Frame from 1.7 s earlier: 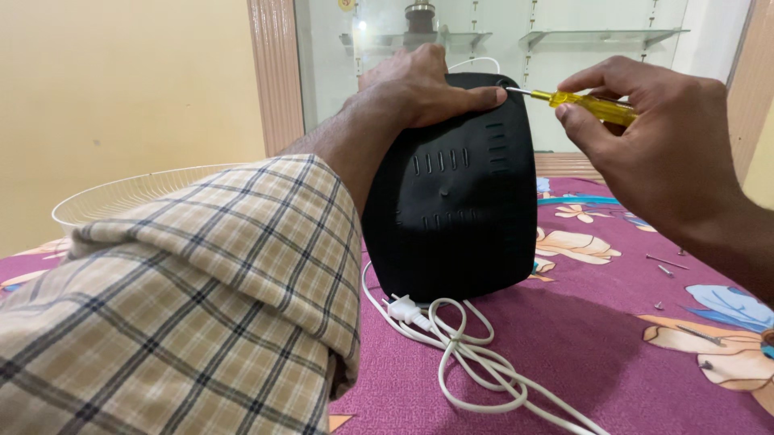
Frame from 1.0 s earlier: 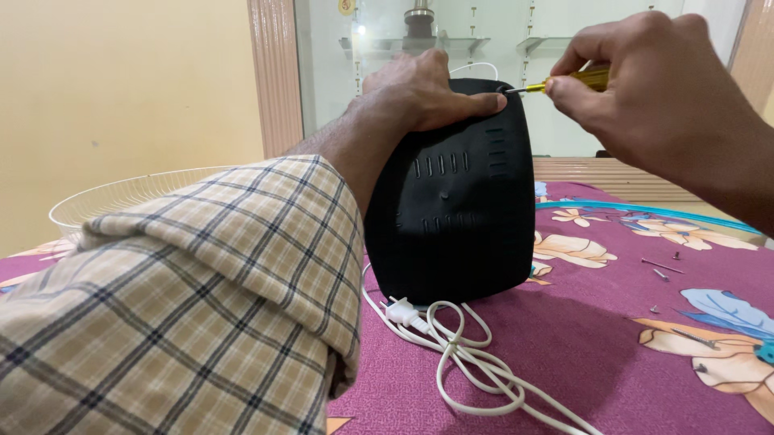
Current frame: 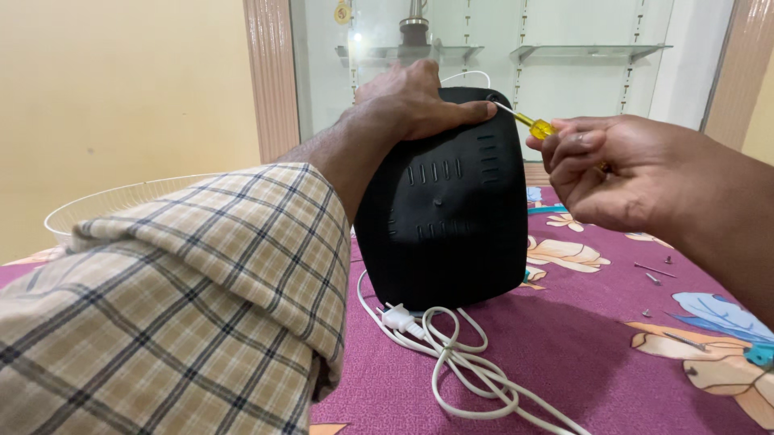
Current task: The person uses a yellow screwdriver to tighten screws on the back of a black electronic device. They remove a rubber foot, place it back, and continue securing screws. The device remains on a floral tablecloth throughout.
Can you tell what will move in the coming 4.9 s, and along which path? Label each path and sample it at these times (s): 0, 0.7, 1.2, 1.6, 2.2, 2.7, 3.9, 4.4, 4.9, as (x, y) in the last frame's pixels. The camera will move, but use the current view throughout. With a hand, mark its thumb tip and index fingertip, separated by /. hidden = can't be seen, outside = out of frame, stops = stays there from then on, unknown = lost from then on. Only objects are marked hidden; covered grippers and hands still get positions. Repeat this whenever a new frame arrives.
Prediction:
yellow screwdriver: (543, 129) (590, 92) (563, 109) (568, 95) (526, 100) (540, 118) (565, 85) (565, 105) (561, 105)
right hand: (567, 126)/(547, 138) (583, 98)/(583, 84) (552, 116)/(546, 96) (552, 97)/(553, 86) (543, 93)/(557, 98) (545, 104)/(546, 119) (560, 96)/(558, 75) (560, 109)/(565, 98) (550, 108)/(556, 95)

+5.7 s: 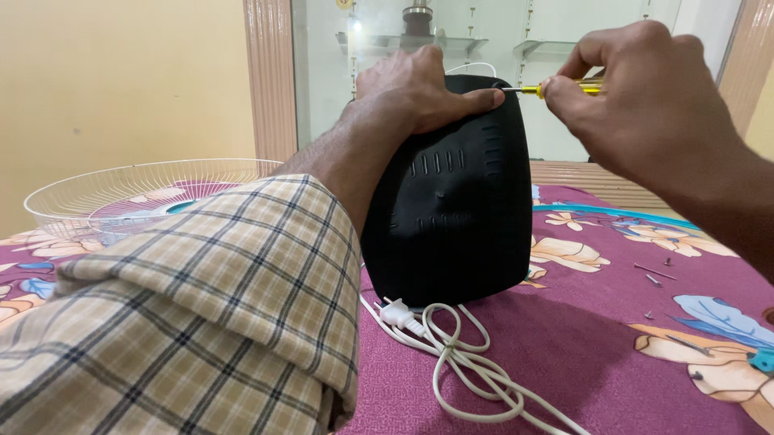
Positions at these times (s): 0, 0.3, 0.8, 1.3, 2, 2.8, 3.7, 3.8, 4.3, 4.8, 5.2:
yellow screwdriver: (580, 88) (547, 97) (566, 114) (603, 49) (571, 97) (568, 96) (570, 91) (570, 91) (570, 92) (535, 92) (554, 106)
right hand: (550, 85)/(567, 93) (552, 85)/(556, 111) (581, 102)/(564, 128) (615, 56)/(616, 52) (565, 102)/(568, 86) (553, 99)/(560, 85) (553, 92)/(561, 84) (552, 92)/(561, 81) (553, 94)/(561, 85) (547, 78)/(567, 94) (569, 92)/(545, 122)

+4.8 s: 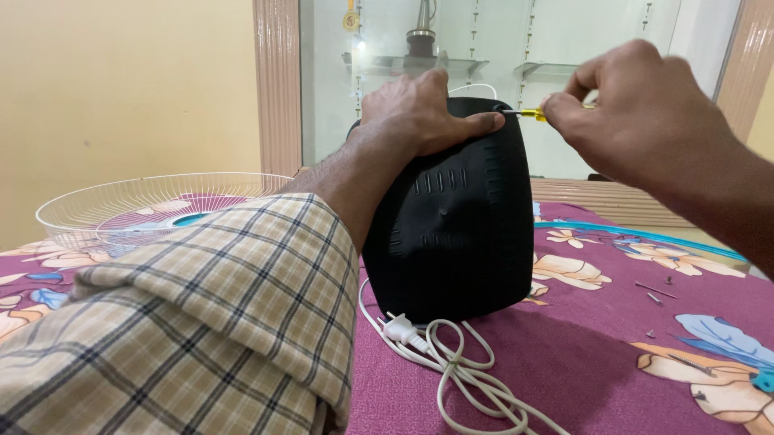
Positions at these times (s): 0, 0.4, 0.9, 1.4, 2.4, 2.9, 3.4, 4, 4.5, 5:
yellow screwdriver: (539, 114) (558, 126) (566, 140) (591, 88) (576, 114) (582, 83) (551, 111) (578, 132) (579, 120) (575, 114)
right hand: (551, 101)/(571, 116) (573, 114)/(549, 142) (578, 125)/(578, 146) (587, 102)/(587, 87) (567, 119)/(571, 109) (565, 96)/(572, 81) (560, 102)/(569, 114) (590, 119)/(565, 143) (568, 131)/(563, 106) (564, 122)/(561, 105)

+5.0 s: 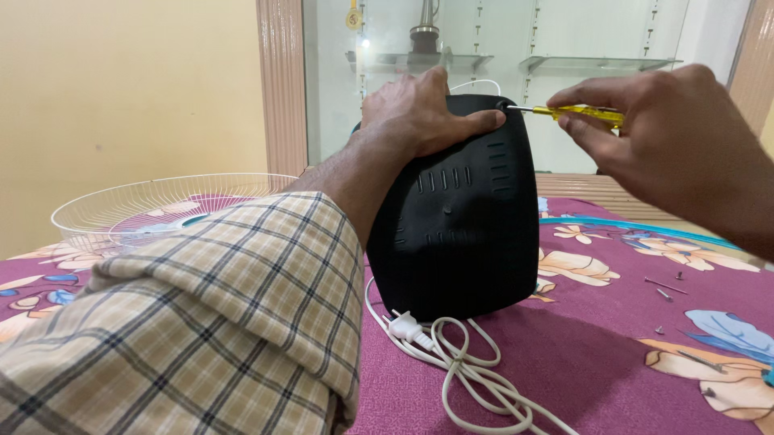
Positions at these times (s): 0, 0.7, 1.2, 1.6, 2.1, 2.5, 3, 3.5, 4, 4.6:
yellow screwdriver: (574, 112) (572, 120) (579, 110) (539, 111) (549, 125) (544, 127) (570, 123) (573, 121) (570, 95) (542, 108)
left hand: (502, 124)/(439, 98) (506, 124)/(444, 106) (509, 128)/(443, 118) (504, 130)/(443, 116) (504, 125)/(443, 112) (505, 128)/(440, 117) (504, 124)/(438, 120) (501, 128)/(437, 121) (498, 125)/(436, 124) (499, 131)/(438, 117)
right hand: (564, 121)/(560, 104) (563, 131)/(556, 116) (568, 120)/(563, 108) (560, 107)/(560, 106) (559, 116)/(541, 140) (564, 123)/(533, 131) (588, 117)/(586, 125) (562, 128)/(555, 110) (561, 106)/(561, 91) (547, 102)/(556, 103)

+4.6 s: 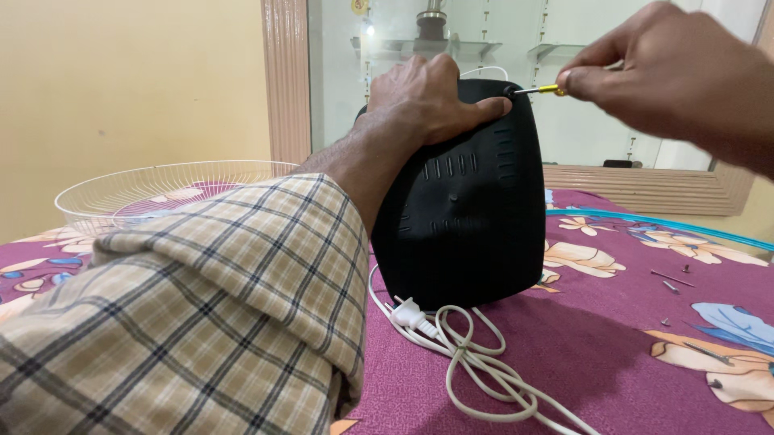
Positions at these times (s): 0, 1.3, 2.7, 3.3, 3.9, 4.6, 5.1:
yellow screwdriver: (555, 88) (570, 107) (586, 86) (566, 85) (585, 116) (620, 103) (591, 111)
left hand: (509, 113)/(446, 99) (512, 110)/(443, 104) (515, 111)/(449, 103) (528, 117)/(464, 90) (539, 119)/(472, 91) (538, 116)/(469, 87) (523, 117)/(453, 95)
right hand: (561, 82)/(570, 83) (578, 107)/(567, 98) (583, 101)/(575, 86) (585, 79)/(585, 74) (606, 99)/(582, 113) (617, 117)/(614, 98) (579, 124)/(570, 106)

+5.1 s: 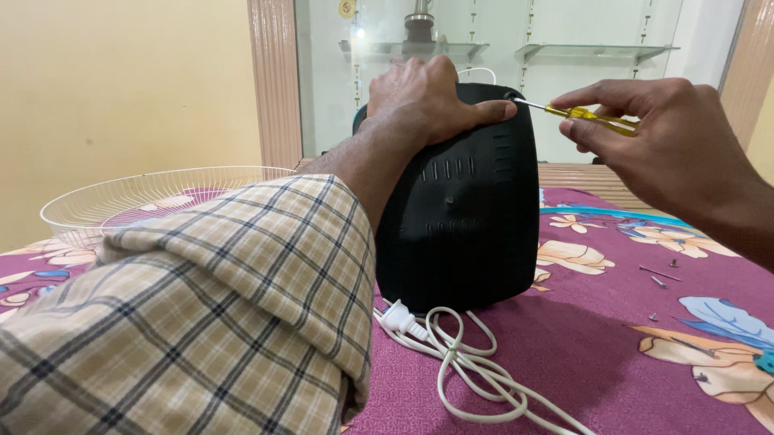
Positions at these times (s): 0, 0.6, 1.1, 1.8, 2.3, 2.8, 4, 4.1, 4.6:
yellow screwdriver: (579, 115) (573, 91) (560, 107) (541, 93) (537, 113) (566, 122) (574, 76) (573, 75) (543, 94)
right hand: (567, 127)/(559, 110) (558, 98)/(558, 87) (550, 110)/(550, 100) (550, 85)/(557, 89) (548, 104)/(519, 117) (571, 104)/(545, 122) (556, 94)/(558, 82) (554, 94)/(557, 83) (542, 82)/(548, 95)

